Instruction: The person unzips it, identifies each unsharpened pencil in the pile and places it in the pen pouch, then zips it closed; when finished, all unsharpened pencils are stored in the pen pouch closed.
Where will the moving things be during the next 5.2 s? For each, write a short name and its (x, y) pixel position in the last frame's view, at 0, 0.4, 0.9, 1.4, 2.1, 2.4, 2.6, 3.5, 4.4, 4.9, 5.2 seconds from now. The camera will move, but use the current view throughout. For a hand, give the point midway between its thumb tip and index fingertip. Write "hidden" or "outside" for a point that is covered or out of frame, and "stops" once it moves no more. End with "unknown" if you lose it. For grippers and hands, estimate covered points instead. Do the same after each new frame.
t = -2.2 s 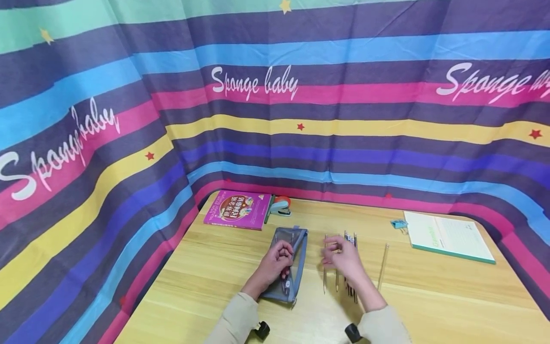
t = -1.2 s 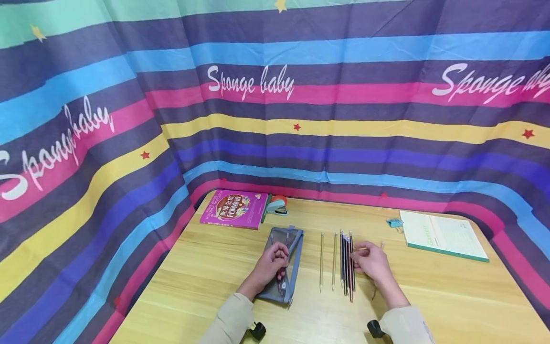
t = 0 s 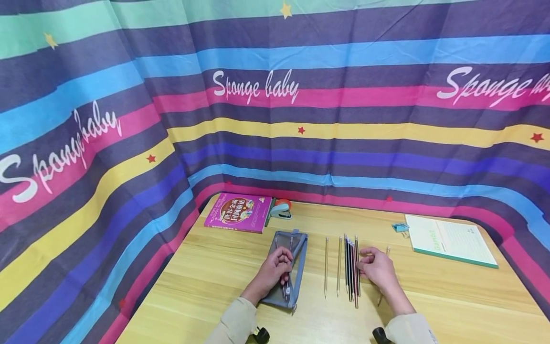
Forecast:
black pencil with gold stripes: (358, 267) (358, 266) (358, 267) (358, 267) (360, 269) (360, 267) (361, 267) (362, 262) (335, 261) (315, 259) (309, 261)
right hand: (361, 264) (361, 265) (360, 266) (361, 266) (361, 268) (362, 265) (363, 263) (364, 261) (339, 255) (319, 252) (314, 255)

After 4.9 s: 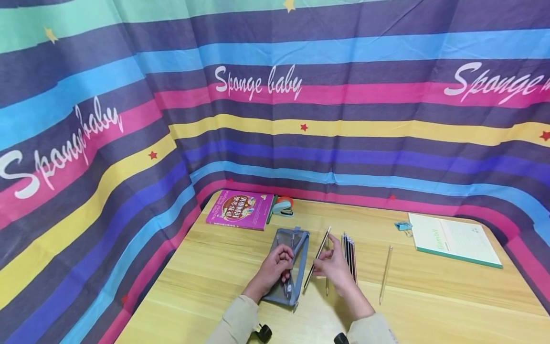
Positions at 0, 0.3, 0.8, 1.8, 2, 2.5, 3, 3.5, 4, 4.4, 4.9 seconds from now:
black pencil with gold stripes: (317, 258) (311, 261) (303, 261) (299, 261) (298, 261) hidden hidden hidden hidden hidden hidden
right hand: (321, 251) (316, 253) (304, 260) (298, 264) (299, 265) (296, 267) (294, 272) (295, 268) (341, 256) (357, 264) (356, 266)

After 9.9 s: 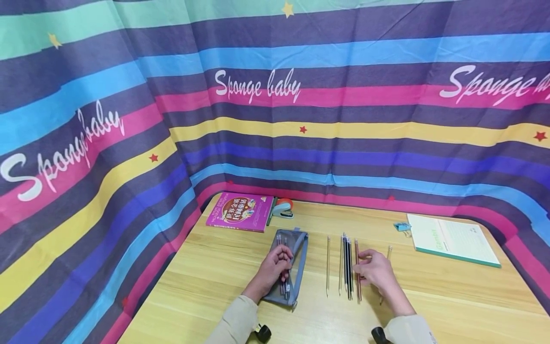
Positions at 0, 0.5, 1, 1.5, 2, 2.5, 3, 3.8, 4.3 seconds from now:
red striped pencil: (358, 270) (355, 268) (347, 265) (332, 265) (324, 260) (315, 260) (307, 263) stops
right hand: (358, 266) (355, 262) (348, 258) (335, 256) (328, 252) (318, 252) (308, 259) (301, 261) (302, 263)

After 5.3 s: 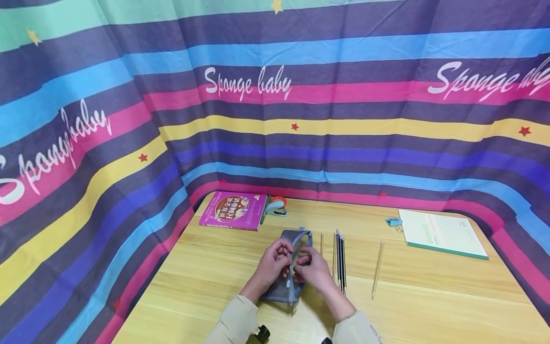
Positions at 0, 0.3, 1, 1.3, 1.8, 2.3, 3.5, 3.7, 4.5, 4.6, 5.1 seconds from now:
dark green pencil: hidden hidden (344, 263) (344, 263) (346, 263) (344, 261) (347, 260) (348, 262) (353, 263) stops
right hand: (296, 263) (302, 260) (346, 252) (345, 256) (346, 258) (339, 259) (340, 256) (344, 257) (345, 257) (344, 257) (338, 259)

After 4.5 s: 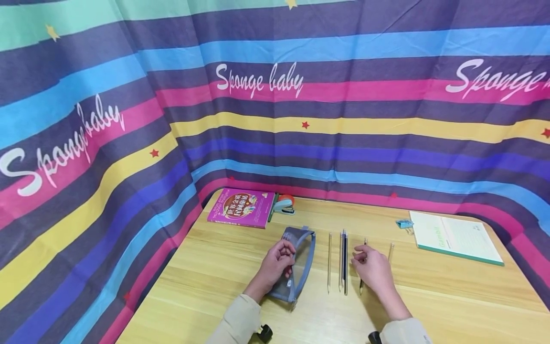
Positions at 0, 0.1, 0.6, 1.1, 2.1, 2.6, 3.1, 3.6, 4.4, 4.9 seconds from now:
black unsharpened pencil: (346, 267) (346, 267) (345, 267) (346, 267) (349, 265) (347, 261) (340, 258) (330, 256) (319, 258) (315, 260)
right hand: (355, 258) (353, 258) (346, 260) (346, 259) (350, 257) (350, 253) (343, 252) (334, 250) (323, 251) (317, 255)

